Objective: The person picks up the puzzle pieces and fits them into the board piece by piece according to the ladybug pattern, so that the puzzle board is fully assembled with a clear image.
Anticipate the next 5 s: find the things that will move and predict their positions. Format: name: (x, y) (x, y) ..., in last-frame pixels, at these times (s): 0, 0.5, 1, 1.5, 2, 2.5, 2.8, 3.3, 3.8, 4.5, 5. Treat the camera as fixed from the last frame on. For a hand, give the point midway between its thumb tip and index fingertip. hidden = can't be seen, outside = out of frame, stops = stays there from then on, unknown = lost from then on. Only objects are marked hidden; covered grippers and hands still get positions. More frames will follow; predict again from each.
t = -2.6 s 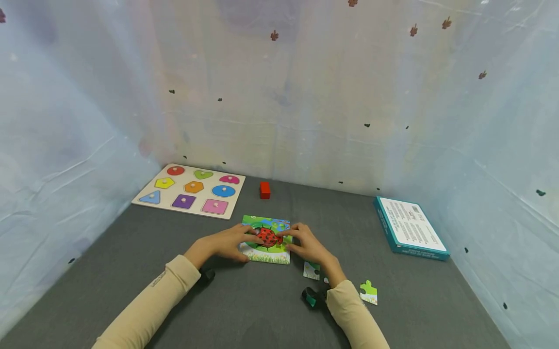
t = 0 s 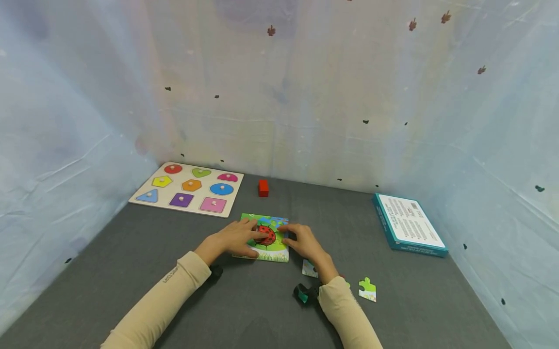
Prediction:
white and dark green corner puzzle piece: (308, 269) (308, 269) (308, 269) (308, 269) (310, 265) (288, 256) (263, 248) (250, 245) (246, 245) stops
left hand: (260, 248) (250, 249) (240, 246) stops
right hand: (276, 236) (276, 238) (282, 238) (307, 256) (307, 267) (285, 259) (260, 251) (245, 248) stops

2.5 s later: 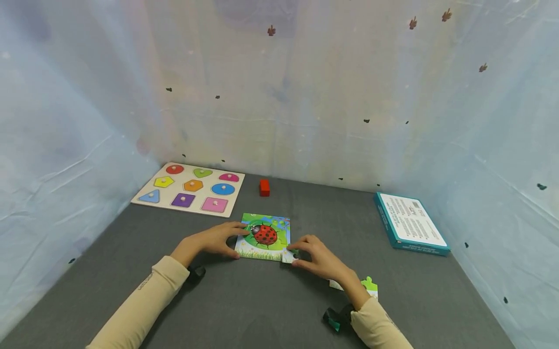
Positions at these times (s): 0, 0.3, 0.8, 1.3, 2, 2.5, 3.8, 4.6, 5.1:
white and dark green corner puzzle piece: (289, 256) (265, 248) (251, 245) (247, 245) (245, 245) (245, 246) (246, 249) stops
right hand: (286, 259) (262, 251) (246, 248) (243, 249) (243, 248) (243, 249) (247, 246) (249, 247) (260, 241)

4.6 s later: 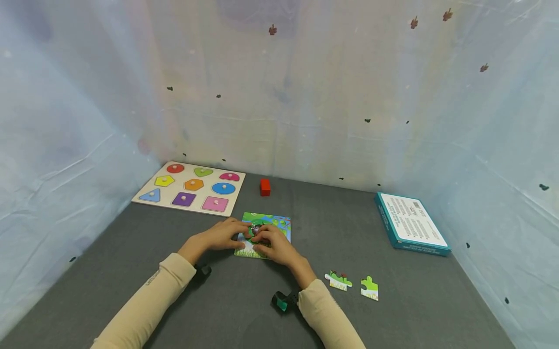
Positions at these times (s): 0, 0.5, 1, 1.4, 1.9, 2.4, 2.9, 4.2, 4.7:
green and white edge puzzle piece with ladybug legs: (338, 281) (338, 281) (338, 281) (338, 281) (338, 280) (319, 267) (280, 249) (264, 248) (265, 249)
left hand: (242, 246) (242, 247) (242, 246) (243, 245) (243, 245) (243, 246) (243, 246) (253, 253) (253, 254)
right hand: (249, 247) (261, 241) (303, 240) (329, 261) (336, 280) (315, 269) (279, 251) (260, 249) (266, 253)

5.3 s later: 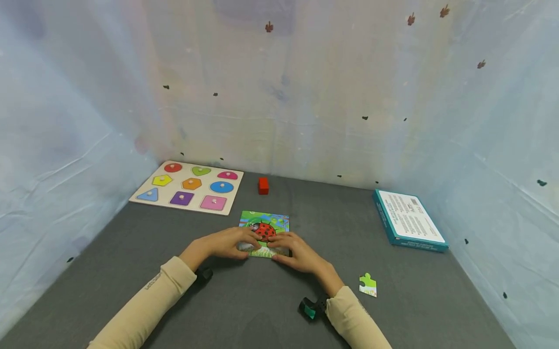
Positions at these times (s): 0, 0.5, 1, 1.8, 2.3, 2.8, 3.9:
lime green and white corner puzzle piece: (368, 285) (368, 285) (368, 285) (367, 285) (340, 267) (286, 249) (279, 249)
left hand: (251, 254) (252, 258) (251, 258) (251, 257) (252, 258) (252, 258) (262, 260)
right hand: (266, 254) (269, 255) (315, 259) (363, 288) (335, 270) (282, 251) (272, 251)

